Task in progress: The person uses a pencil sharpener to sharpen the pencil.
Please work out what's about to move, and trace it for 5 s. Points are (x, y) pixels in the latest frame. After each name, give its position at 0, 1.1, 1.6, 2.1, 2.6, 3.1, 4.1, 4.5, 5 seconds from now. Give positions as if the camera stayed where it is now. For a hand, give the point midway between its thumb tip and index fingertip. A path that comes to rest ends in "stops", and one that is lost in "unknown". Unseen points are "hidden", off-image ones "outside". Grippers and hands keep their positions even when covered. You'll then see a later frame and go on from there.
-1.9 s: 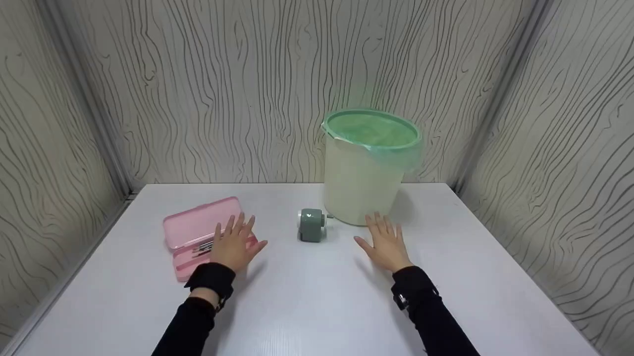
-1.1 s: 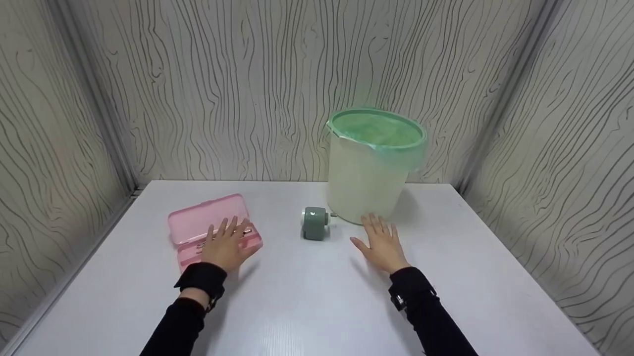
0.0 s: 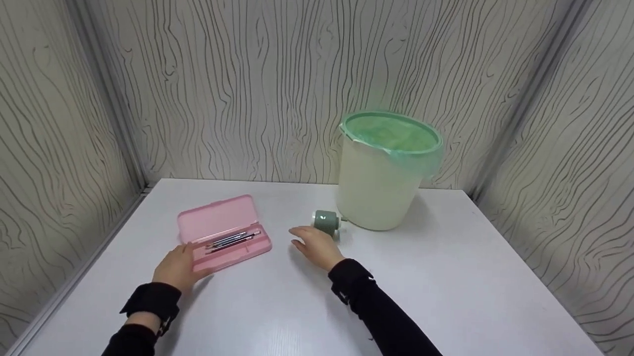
dark red pencil: hidden hidden (229, 243) (229, 242) (230, 242) (235, 240) (272, 226) (296, 229) (318, 232)
left hand: (213, 268) (210, 271) (212, 271) (212, 271) (212, 271) (212, 272) (212, 272) (234, 260) (293, 250)
right hand: (299, 245) (257, 247) (260, 248) (260, 246) (262, 247) (268, 242) (295, 245) (315, 253) (330, 261)

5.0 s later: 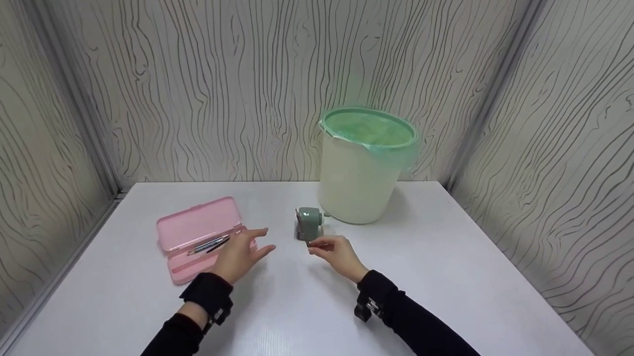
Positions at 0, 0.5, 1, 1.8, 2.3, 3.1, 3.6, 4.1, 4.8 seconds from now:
dark red pencil: (302, 228) (302, 240) (300, 245) (299, 250) (300, 263) (298, 262) (298, 266) stops
left hand: (279, 248) (308, 253) (311, 258) (304, 267) (295, 271) (296, 274) (295, 276) stops
right hand: (316, 257) (312, 269) (310, 272) (318, 268) (319, 269) (320, 271) (321, 274) (328, 251) (314, 226)

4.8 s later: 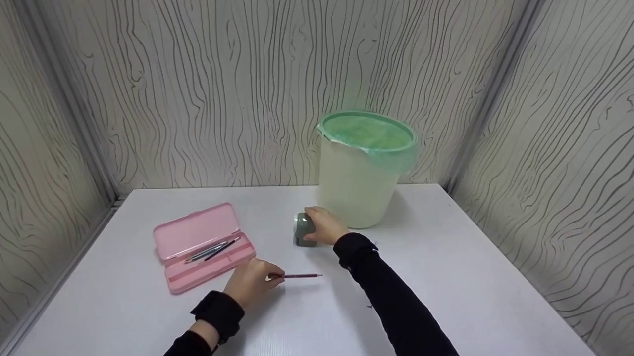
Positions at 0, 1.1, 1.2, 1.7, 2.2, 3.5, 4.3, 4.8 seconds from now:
green hand-crank pencil sharpener: (307, 229) (316, 236) (319, 239) (338, 261) (338, 276) stops
right hand: (313, 232) (322, 240) (325, 243) (344, 266) (346, 280) (342, 286) (349, 290) (348, 290)

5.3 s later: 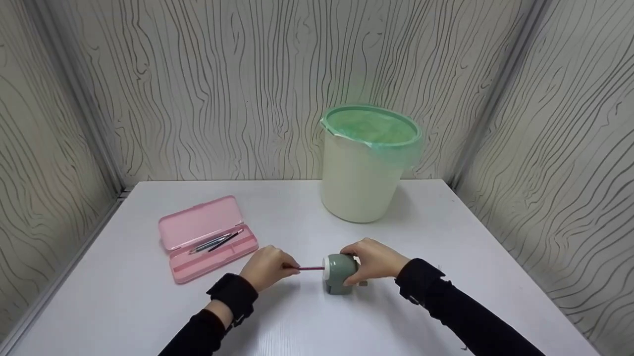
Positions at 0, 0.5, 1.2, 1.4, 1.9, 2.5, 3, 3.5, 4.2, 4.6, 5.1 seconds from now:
left hand: (307, 280) (309, 280) (311, 280) (312, 279) (315, 279) (316, 279) (323, 277) (341, 275) (348, 276) stops

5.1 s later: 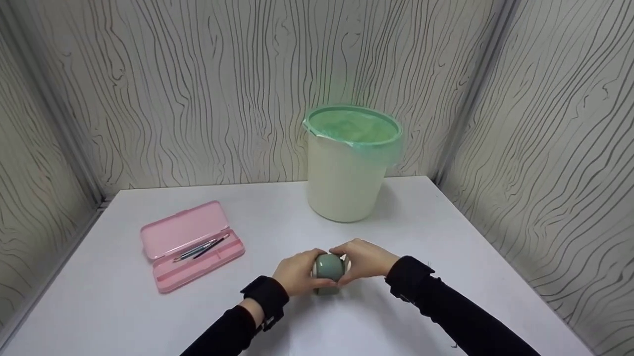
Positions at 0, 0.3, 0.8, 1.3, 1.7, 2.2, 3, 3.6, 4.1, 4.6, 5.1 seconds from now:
right hand: (341, 282) (354, 272) (360, 268) (358, 264) (357, 261) (356, 260) (355, 274) (356, 289) stops

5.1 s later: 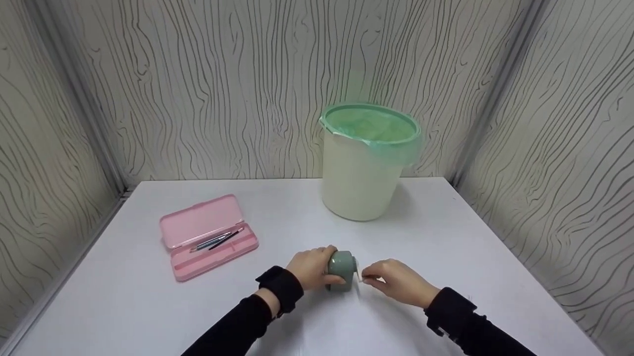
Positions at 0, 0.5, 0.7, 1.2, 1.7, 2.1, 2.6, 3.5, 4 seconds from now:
right hand: (371, 289) (373, 272) (372, 264) (371, 259) (370, 260) (366, 262) (366, 268) (369, 289) (370, 293)

